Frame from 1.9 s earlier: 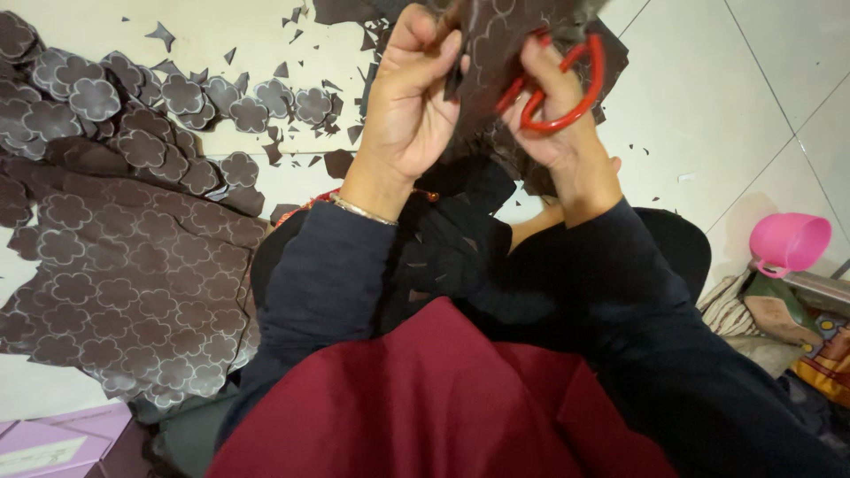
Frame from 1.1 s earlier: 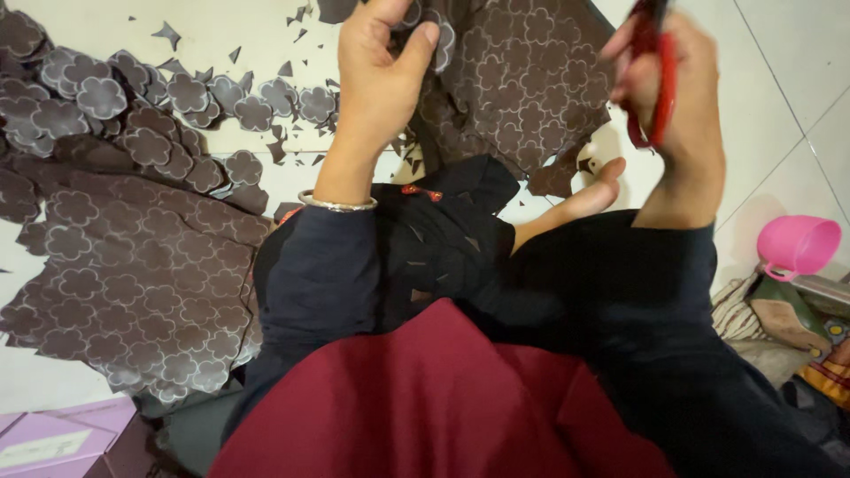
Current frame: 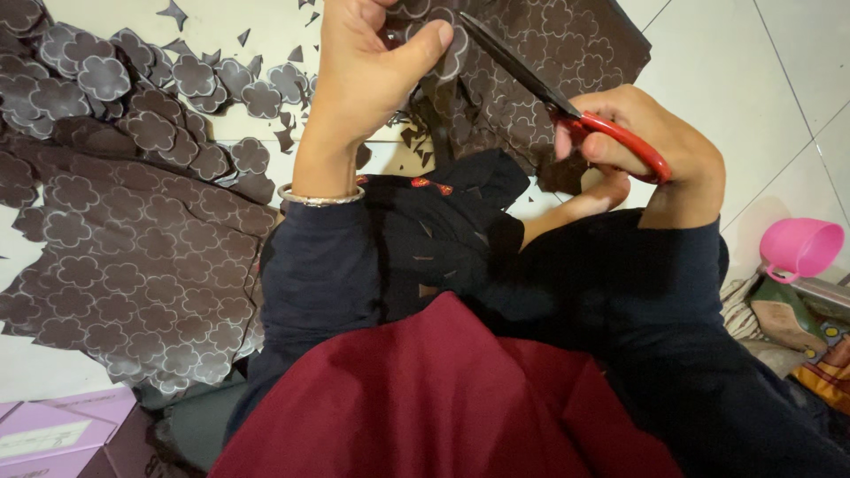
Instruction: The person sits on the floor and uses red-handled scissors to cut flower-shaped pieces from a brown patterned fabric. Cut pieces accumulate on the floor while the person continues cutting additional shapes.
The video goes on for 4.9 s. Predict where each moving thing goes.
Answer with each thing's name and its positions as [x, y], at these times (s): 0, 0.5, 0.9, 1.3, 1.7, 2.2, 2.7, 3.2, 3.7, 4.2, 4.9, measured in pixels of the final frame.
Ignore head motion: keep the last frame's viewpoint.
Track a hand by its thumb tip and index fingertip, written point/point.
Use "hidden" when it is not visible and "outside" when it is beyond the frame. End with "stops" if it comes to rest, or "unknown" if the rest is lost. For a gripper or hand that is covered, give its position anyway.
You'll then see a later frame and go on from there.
red-handled scissors: [568, 116] [575, 121] [569, 122] [547, 118] [542, 117] [547, 121] [553, 124] [561, 127] [562, 136] [553, 139] [562, 145]
brown flower-patterned fabric sheet: [458, 60] [469, 64] [480, 58] [477, 51] [478, 47] [495, 36] [506, 38] [515, 40] [547, 51] [554, 52] [563, 56]
flower-shaped fabric piece: [444, 48] [442, 53] [452, 59] [443, 49] [441, 48] [458, 76] [458, 82] [455, 92] [445, 115] [447, 121] [448, 131]
left hand: [444, 31]/outside [439, 38]/outside [451, 42]/outside [444, 32]/outside [440, 28]/outside [465, 56]/[468, 0] [467, 68]/[460, 7] [467, 82]/[471, 10] [456, 110]/[494, 31] [459, 111]/[500, 33] [454, 128]/[508, 55]
right hand: [596, 154]/[570, 155] [618, 162]/[573, 166] [605, 159]/[565, 163] [574, 155]/[550, 156] [574, 159]/[567, 153] [580, 149]/[559, 158] [593, 159]/[568, 156] [574, 159]/[575, 151] [560, 175]/[584, 162] [607, 170]/[569, 179] [605, 175]/[575, 179]

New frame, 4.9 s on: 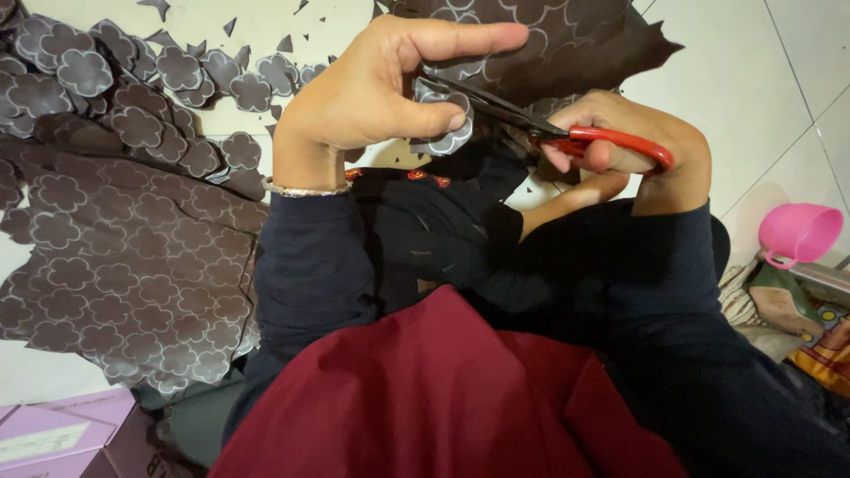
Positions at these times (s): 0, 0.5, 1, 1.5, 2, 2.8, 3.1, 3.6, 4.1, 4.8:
red-handled scissors: [560, 134] [557, 135] [576, 42] [519, 48] [548, 37] [498, 63] [497, 66] [491, 69] [489, 70] [496, 71]
brown flower-patterned fabric sheet: [564, 42] [566, 48] [387, 6] [401, 7] [306, 30] stops
flower-shaped fabric piece: [445, 122] [441, 135] [461, 75] [477, 29] [491, 28] outside stops
left hand: [451, 119]/[505, 42] [448, 128]/[512, 40] outside [475, 29]/outside [487, 35]/[484, 16] outside outside outside outside outside
right hand: [605, 164]/[574, 168] [584, 172]/[574, 167] [559, 57]/[545, 85] [490, 58]/[500, 56] [514, 41]/[519, 42] [501, 76]/[470, 94] [503, 82]/[475, 100] [506, 85]/[468, 101] [508, 87]/[463, 104] [527, 91]/[489, 114]

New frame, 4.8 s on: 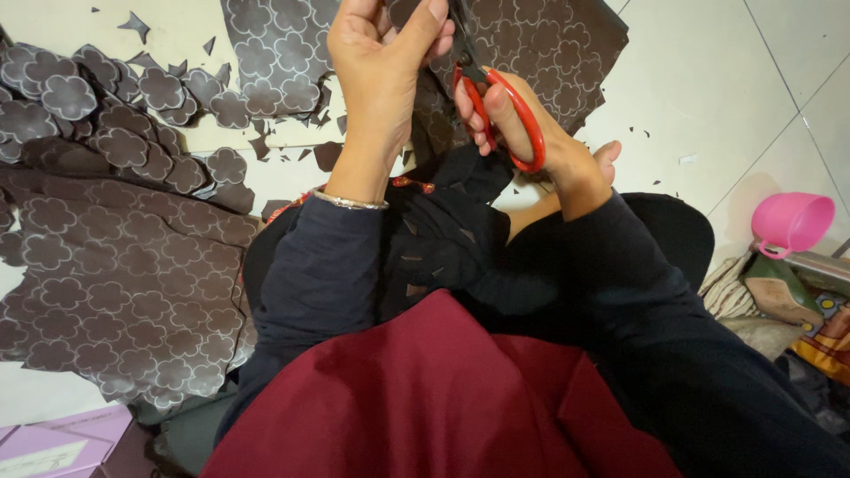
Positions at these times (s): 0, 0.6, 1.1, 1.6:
right hand: [505, 94]/[473, 118] [503, 98]/[482, 118] [508, 101]/[501, 118] [502, 93]/[480, 120]

